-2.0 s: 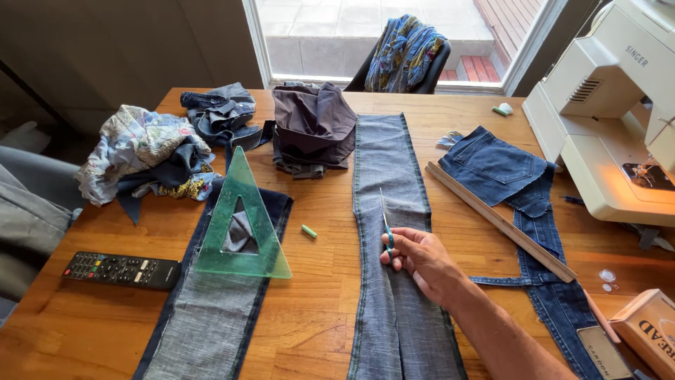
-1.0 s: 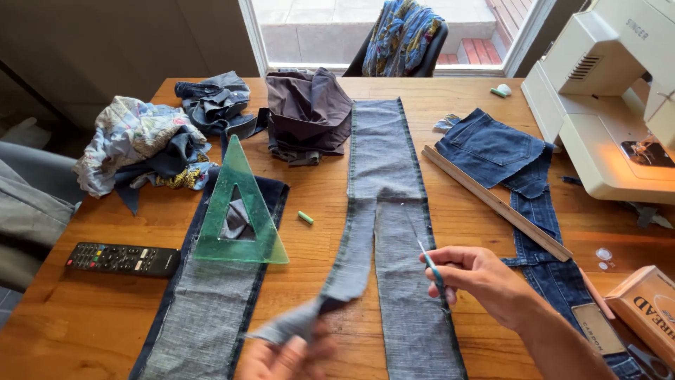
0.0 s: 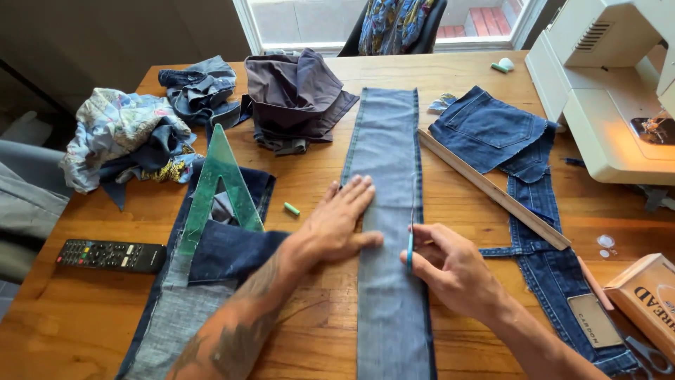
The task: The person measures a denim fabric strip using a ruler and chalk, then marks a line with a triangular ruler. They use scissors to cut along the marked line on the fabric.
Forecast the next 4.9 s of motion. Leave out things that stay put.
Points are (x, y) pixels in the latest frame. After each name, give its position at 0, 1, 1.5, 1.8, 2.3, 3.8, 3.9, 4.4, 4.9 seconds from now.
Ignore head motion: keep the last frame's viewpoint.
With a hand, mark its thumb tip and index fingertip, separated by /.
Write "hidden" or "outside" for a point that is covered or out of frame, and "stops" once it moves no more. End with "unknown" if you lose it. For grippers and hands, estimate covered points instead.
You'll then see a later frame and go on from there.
teal-handled scissors: (410, 239) (426, 184) (432, 201) (433, 203) (437, 199) (424, 188) stops
left hand: (386, 244)/(373, 190) (373, 265)/(368, 230) (376, 283)/(371, 246) (378, 284)/(372, 247) (379, 284)/(373, 228) (384, 249)/(365, 196) stops
right hand: (403, 257)/(406, 229) (435, 228)/(446, 204) (447, 240)/(449, 216) (454, 238)/(448, 224) (457, 234)/(451, 224) (444, 217)/(434, 203) (444, 218)/(435, 203) stops

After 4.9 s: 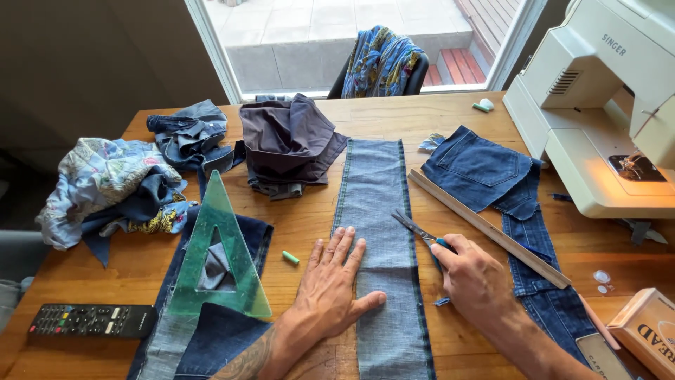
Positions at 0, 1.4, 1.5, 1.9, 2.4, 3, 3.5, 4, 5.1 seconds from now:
long partly cut denim strip: (387, 270) (387, 270) (387, 270) (386, 270) (397, 260) (390, 249) (383, 289) (381, 334) (385, 359)
long straight scale ruler: (488, 229) (488, 229) (488, 229) (488, 229) (488, 229) (483, 224) (449, 273) (448, 294) (452, 344)
left hand: (386, 294)/(363, 239) (378, 289)/(353, 227) (380, 291)/(351, 229) (375, 286)/(347, 233) (391, 267)/(363, 228) (292, 260)/(306, 235) outside/(426, 374) outside (360, 332)/(368, 327)
right hand: (448, 261)/(434, 246) (438, 263)/(425, 250) (438, 261)/(427, 246) (435, 257)/(432, 235) (448, 252)/(445, 257) (480, 233)/(485, 219) (452, 275)/(448, 271) (450, 303)/(447, 300) (449, 329)/(418, 332)

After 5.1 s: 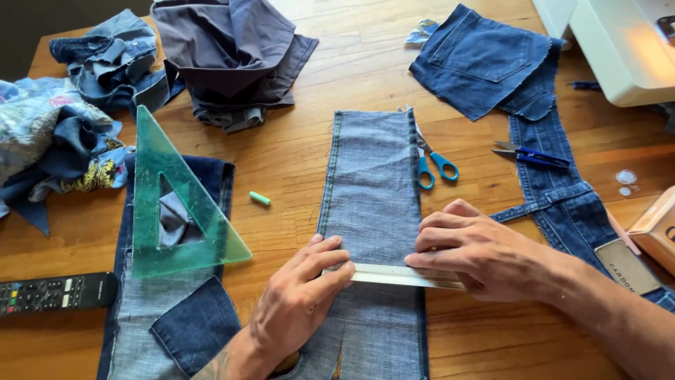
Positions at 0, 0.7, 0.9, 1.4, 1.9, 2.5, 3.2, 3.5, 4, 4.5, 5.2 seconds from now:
long straight scale ruler: (448, 280) (456, 271) (453, 267) (451, 259) (450, 260) (435, 270) (391, 271) (432, 272) (370, 264) stops
light green chalk stick: (259, 197) (259, 197) (259, 197) (259, 197) (259, 197) (259, 197) (314, 211) (345, 218) (352, 250) (352, 252) (346, 246)
left hand: (342, 279)/(352, 272) (353, 272)/(353, 264) (360, 269)/(358, 263) (358, 262)/(349, 258) (357, 263)/(347, 259) (349, 267)/(339, 266) (347, 268)/(341, 267) (349, 268)/(340, 266) (350, 264)/(342, 261) stops
right hand: (445, 261)/(409, 269) (442, 283)/(436, 272) (446, 277)/(443, 271) (449, 270)/(450, 269) (448, 271)/(459, 270) (452, 281)/(438, 270) (250, 197)/(256, 199) (350, 222)/(333, 219) (360, 253)/(358, 254) (358, 255)/(357, 256) (353, 249)/(349, 247)

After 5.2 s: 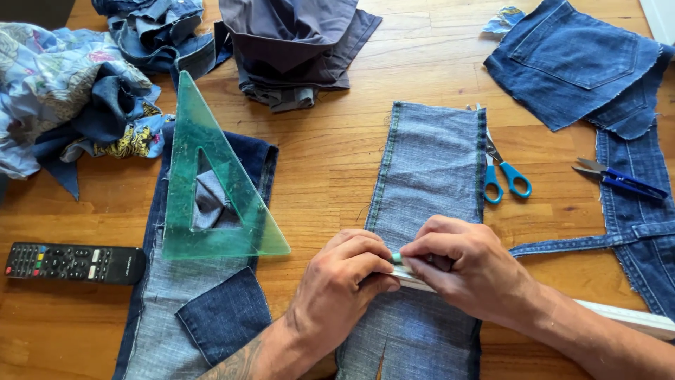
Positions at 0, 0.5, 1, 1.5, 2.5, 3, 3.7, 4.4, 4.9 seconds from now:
long partly cut denim strip: (417, 319) (417, 319) (417, 319) (417, 319) (404, 284) (405, 301) stops
long straight scale ruler: (422, 284) (419, 285) (466, 294) (523, 302) (512, 217) (519, 227) (516, 205) (518, 208) (481, 204)
light green chalk stick: (398, 258) (396, 261) (412, 224) (503, 257) (502, 194) (512, 206) (518, 212) (515, 211) (465, 180)
left hand: (402, 280)/(391, 272) (403, 281)/(390, 274) (403, 282)/(390, 276) (400, 278)/(389, 274) outside/(481, 331) (410, 241)/(410, 206) (399, 208)/(392, 204) (399, 206)/(395, 199) (397, 206)/(390, 203)
right hand: (406, 261)/(401, 259) (402, 263)/(400, 262) (423, 229)/(421, 223) (512, 295)/(495, 276) (496, 211)/(505, 216) (502, 230)/(507, 228) (502, 226)/(512, 220) (503, 227)/(506, 218) (484, 206)/(459, 198)

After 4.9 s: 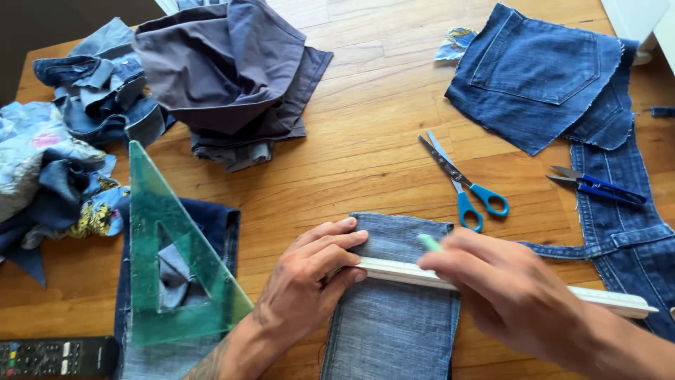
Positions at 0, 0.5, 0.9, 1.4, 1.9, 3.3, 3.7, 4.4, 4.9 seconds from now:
long straight scale ruler: (443, 280) (391, 271) (405, 272) (406, 270) (438, 267) (572, 229) stops
light green chalk stick: (429, 243) (367, 257) (368, 244) (368, 248) (418, 271) (417, 318) (423, 297) (421, 300) outside
green triangular ruler: (174, 266) (174, 266) (174, 266) (174, 266) (174, 266) (184, 270) (323, 344) (324, 323) (324, 320)
left hand: (365, 269)/(357, 268) (364, 271)/(354, 267) (362, 272)/(353, 267) (363, 273)/(355, 266) (364, 281)/(352, 271) (142, 269)/(130, 224) (269, 325)/(291, 278) (286, 314)/(299, 273) (285, 316)/(298, 272)
right hand: (450, 274)/(423, 266) (377, 260)/(375, 256) (376, 250)/(380, 249) (376, 252)/(378, 248) (434, 295)/(419, 283) outside/(419, 340) outside/(425, 316) outside/(421, 317) outside

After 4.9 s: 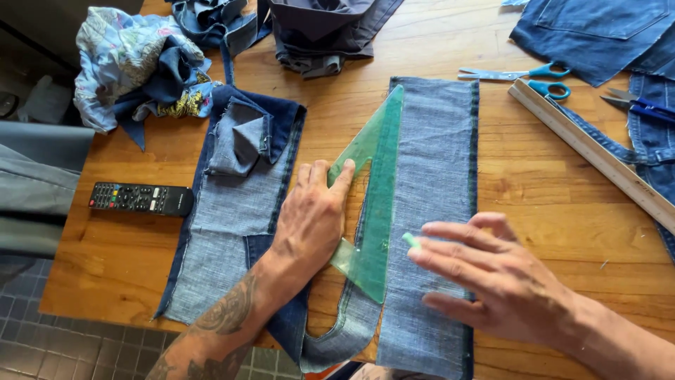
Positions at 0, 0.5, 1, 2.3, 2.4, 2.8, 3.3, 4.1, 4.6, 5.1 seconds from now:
light green chalk stick: (411, 241) (368, 283) (369, 282) (376, 280) (398, 260) (387, 276) (386, 266) (382, 299) (406, 145) hidden
left hand: (332, 194)/(348, 161) (331, 193)/(348, 159) (376, 216)/(349, 163) (379, 235)/(384, 150) (380, 248)/(384, 150) (385, 259)/(385, 149) stops
right hand: (423, 299)/(413, 255) (397, 323)/(368, 294) (399, 324)/(369, 296) (400, 321)/(377, 290) (408, 292)/(398, 271) (397, 284)/(395, 279) (395, 263)/(396, 265) (388, 305)/(391, 305) (409, 139)/(405, 138) (395, 194)/(402, 202)

